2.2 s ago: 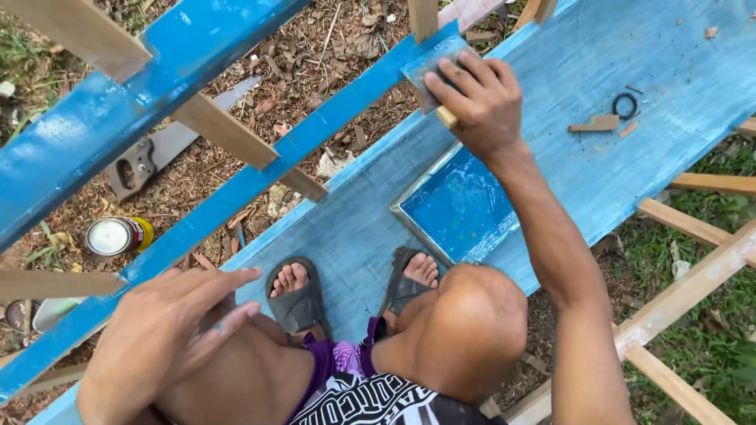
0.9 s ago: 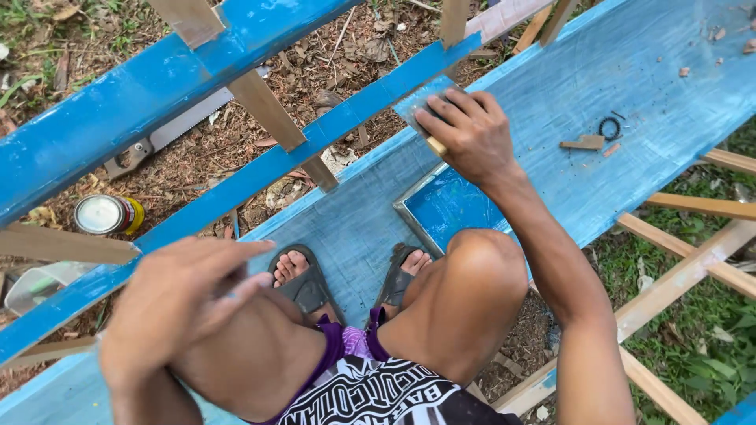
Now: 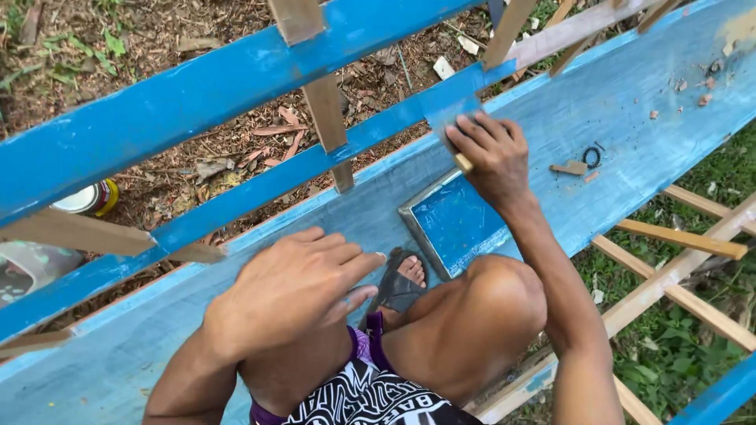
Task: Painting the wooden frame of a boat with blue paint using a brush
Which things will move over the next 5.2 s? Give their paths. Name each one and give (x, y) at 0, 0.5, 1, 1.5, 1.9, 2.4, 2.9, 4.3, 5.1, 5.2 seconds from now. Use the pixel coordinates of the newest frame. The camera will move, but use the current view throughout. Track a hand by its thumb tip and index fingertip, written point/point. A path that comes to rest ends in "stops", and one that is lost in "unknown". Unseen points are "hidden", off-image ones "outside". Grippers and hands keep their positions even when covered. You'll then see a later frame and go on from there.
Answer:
paint scraper with wooden handle: (456, 124) (435, 126) (434, 120) (468, 157) (483, 178) (539, 181) (513, 184) (456, 134) (434, 149) (432, 142)
left hand: (374, 295)/(371, 267) (369, 294)/(373, 262) (383, 301)/(386, 269) (391, 306)/(389, 275) (399, 310)/(397, 274) (350, 317)/(359, 272) (352, 300)/(357, 259) (389, 310)/(387, 272) (375, 313)/(374, 277) (371, 318)/(370, 279)
right hand: (448, 139)/(448, 133) (425, 135)/(424, 127) (421, 130)/(418, 122) (464, 163)/(467, 150) (488, 177)/(487, 158) (539, 183)/(537, 173) (499, 184)/(503, 179) (438, 145)/(434, 133) (418, 157)/(415, 152) (418, 154)/(414, 147)

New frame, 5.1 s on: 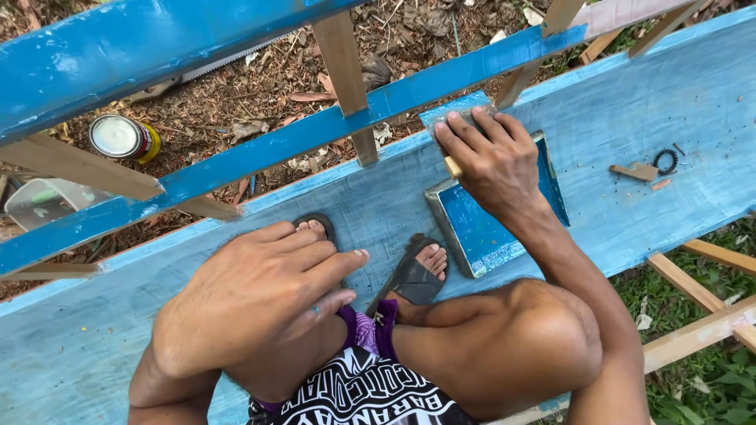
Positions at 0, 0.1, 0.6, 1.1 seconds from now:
paint scraper with wooden handle: (461, 126) (459, 118) (444, 96) (452, 117)
right hand: (441, 134)/(439, 128) (441, 129)/(436, 121) (430, 105)/(423, 96) (433, 133)/(430, 125)

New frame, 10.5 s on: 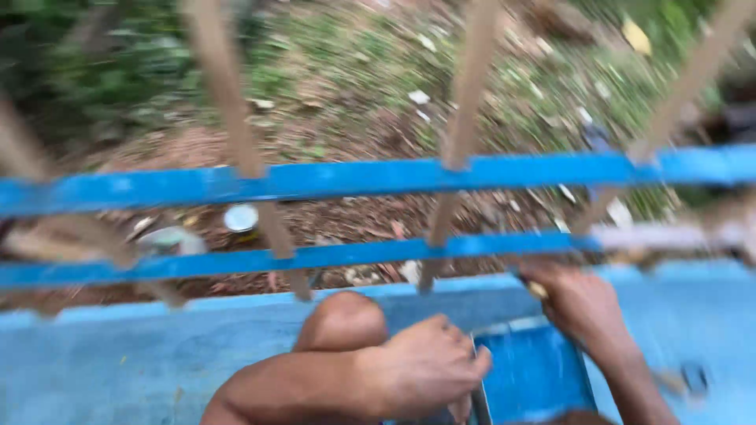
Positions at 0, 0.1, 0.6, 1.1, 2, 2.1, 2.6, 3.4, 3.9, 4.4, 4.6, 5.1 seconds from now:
paint scraper with wooden handle: (532, 277) (546, 271) (553, 251) (551, 246) (548, 255) (548, 261) (561, 261) (560, 252) (559, 248) (552, 259) (542, 246) (531, 281)
left hand: (474, 402)/(469, 363) (484, 404)/(479, 365) (455, 377)/(479, 356) (456, 376)/(479, 354) (447, 369)/(477, 347) (449, 373)/(477, 347) (451, 377)/(481, 354) (455, 380)/(484, 357) (456, 372)/(487, 349) (458, 383)/(488, 360) (456, 374)/(484, 354) (460, 393)/(487, 372)
right hand: (551, 300)/(520, 269) (561, 291)/(533, 261) (546, 263)/(534, 250) (543, 257)/(534, 246) (549, 271)/(533, 255) (549, 278)/(533, 265) (554, 269)/(546, 258) (554, 259)/(545, 247) (551, 255)/(545, 248) (539, 264)/(536, 259) (532, 252)/(527, 246) (524, 291)/(518, 279)

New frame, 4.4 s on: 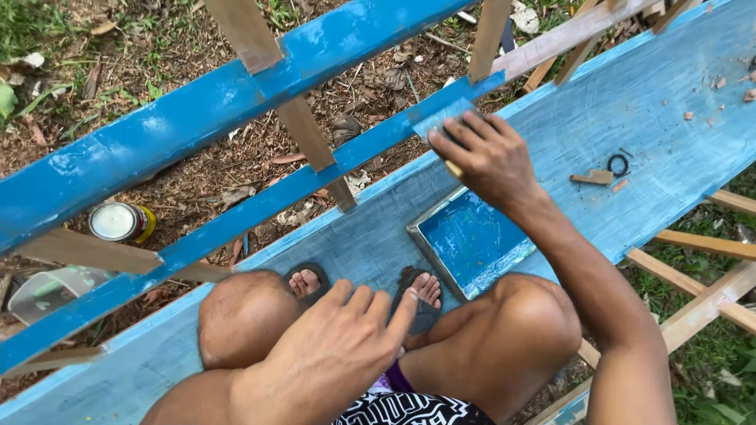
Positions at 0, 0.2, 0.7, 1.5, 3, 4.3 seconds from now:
paint scraper with wooden handle: (448, 131) (432, 120) (437, 163) (579, 148) (573, 183) (566, 51)
left hand: (384, 330)/(409, 288) (378, 324)/(402, 285) (386, 346)/(409, 305) (451, 257)/(471, 233) (421, 262)/(421, 249) (425, 239)/(433, 225)
right hand: (436, 143)/(431, 138) (424, 132)/(417, 127) (435, 176)/(423, 167) (578, 143)/(616, 141) (575, 192)/(569, 179) (555, 69)/(550, 59)

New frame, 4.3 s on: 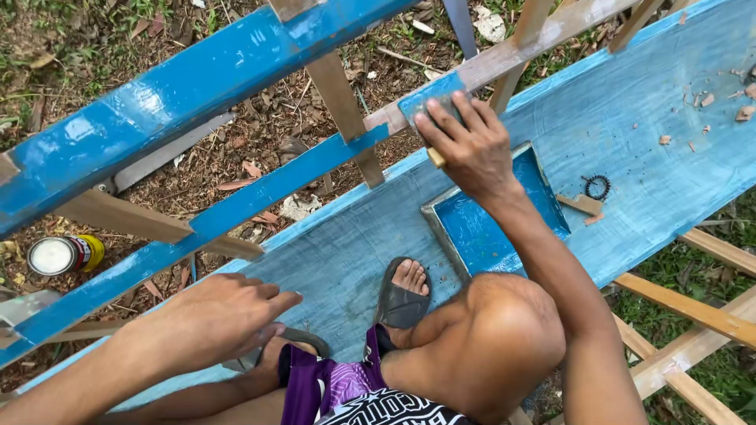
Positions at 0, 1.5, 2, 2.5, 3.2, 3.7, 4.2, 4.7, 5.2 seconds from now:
paint scraper with wooden handle: (435, 111) (439, 105) (420, 109) (431, 109) (437, 133) (410, 123) (400, 133) (399, 132) (401, 141)
left hand: (270, 326)/(287, 307) (159, 341)/(141, 322) (157, 331)/(158, 292) (177, 321)/(179, 287) (178, 326)/(172, 282) (173, 346)/(176, 295) (176, 348)/(178, 297) (173, 347)/(174, 297) (169, 349)/(171, 295)
right hand: (425, 130)/(419, 120) (443, 153)/(421, 114) (438, 148)/(404, 120) (429, 126)/(414, 114) (438, 158)/(421, 144) (414, 142)/(395, 132) (394, 150)/(381, 137) (391, 152)/(379, 139) (394, 161)/(383, 150)

